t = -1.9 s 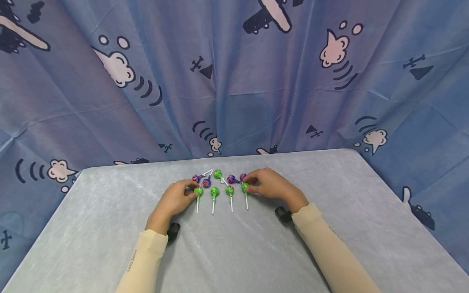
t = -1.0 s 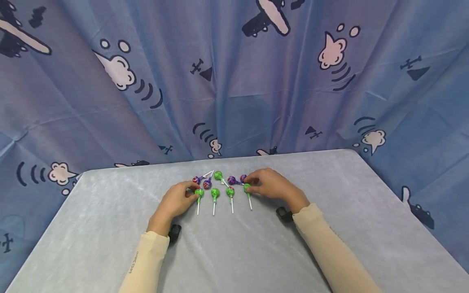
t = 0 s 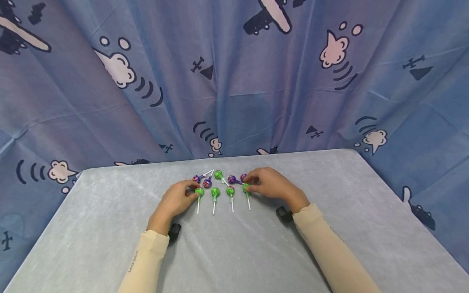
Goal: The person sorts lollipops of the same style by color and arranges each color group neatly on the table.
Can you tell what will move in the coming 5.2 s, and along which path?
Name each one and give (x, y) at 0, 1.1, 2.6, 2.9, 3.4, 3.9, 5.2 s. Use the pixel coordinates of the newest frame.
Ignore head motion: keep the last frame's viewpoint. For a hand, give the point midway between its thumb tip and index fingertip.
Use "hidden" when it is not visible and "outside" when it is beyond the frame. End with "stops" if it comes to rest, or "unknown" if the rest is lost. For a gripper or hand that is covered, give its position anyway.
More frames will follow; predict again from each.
green lollipop: (218, 174) (218, 174) (219, 172) (219, 170) (223, 168) (250, 174) (265, 184)
right hand: (252, 186) (226, 174) (224, 174) (225, 172) (230, 169) (255, 175) (271, 184)

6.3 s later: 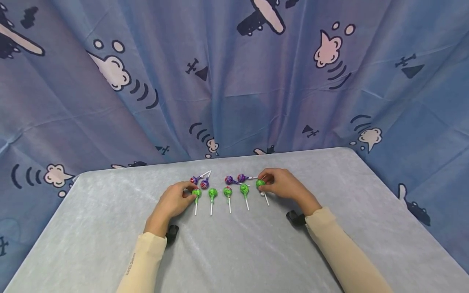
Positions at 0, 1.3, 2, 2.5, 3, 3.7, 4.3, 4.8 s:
right hand: (266, 184) (267, 184) (267, 184) (267, 184) (266, 176) (250, 174) (249, 177) (249, 178)

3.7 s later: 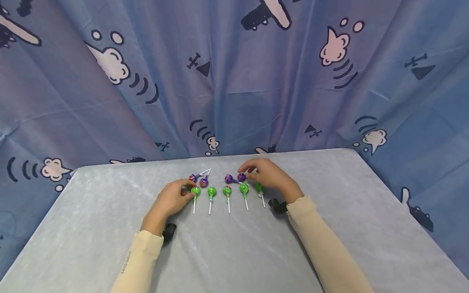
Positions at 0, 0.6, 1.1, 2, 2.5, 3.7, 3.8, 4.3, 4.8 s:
purple lollipop: (242, 177) (242, 177) (242, 178) (256, 171) (255, 172) (256, 171) stops
right hand: (250, 174) (249, 176) (249, 177) (264, 170) stops

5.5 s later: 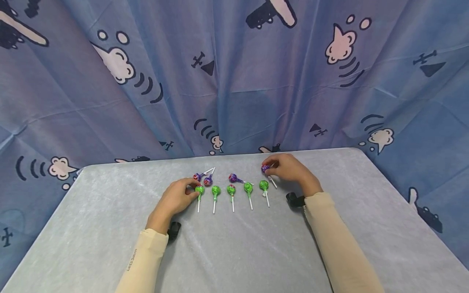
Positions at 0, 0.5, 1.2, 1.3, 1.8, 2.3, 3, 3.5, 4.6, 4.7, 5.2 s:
purple lollipop: (265, 169) (264, 166) (249, 171) (245, 174) (222, 189) (206, 202) (203, 209) (201, 213) stops
left hand: (208, 188) (208, 188) (208, 188) (208, 189) (201, 194) (202, 192) (205, 191) (205, 192) (204, 194) (206, 200) (209, 210)
right hand: (271, 169) (272, 166) (257, 171) (252, 174) (229, 190) (214, 203) (210, 209) (209, 213) (217, 202) (219, 199) (241, 175)

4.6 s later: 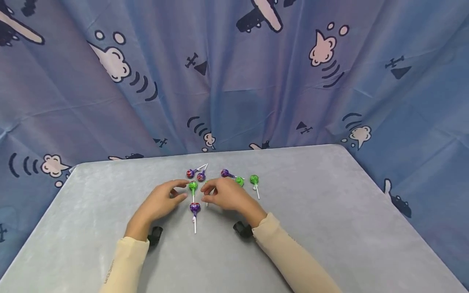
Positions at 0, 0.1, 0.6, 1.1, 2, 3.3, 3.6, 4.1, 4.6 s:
left hand: (197, 188) (200, 193) (203, 203) stops
right hand: (210, 195) (212, 192) (233, 170) (237, 169) (233, 170) (232, 173) (233, 172) (234, 166) (234, 165)

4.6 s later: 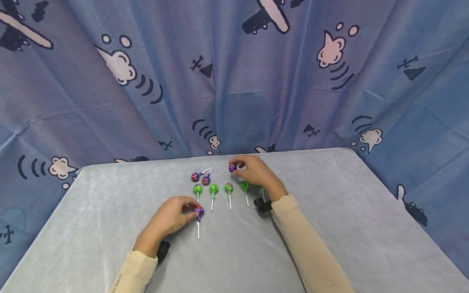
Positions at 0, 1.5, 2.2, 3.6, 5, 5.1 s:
purple lollipop: (232, 168) (224, 179) (216, 187) (213, 201) (213, 211) (213, 211)
right hand: (239, 169) (231, 180) (223, 188) (220, 204) (221, 213) (221, 213)

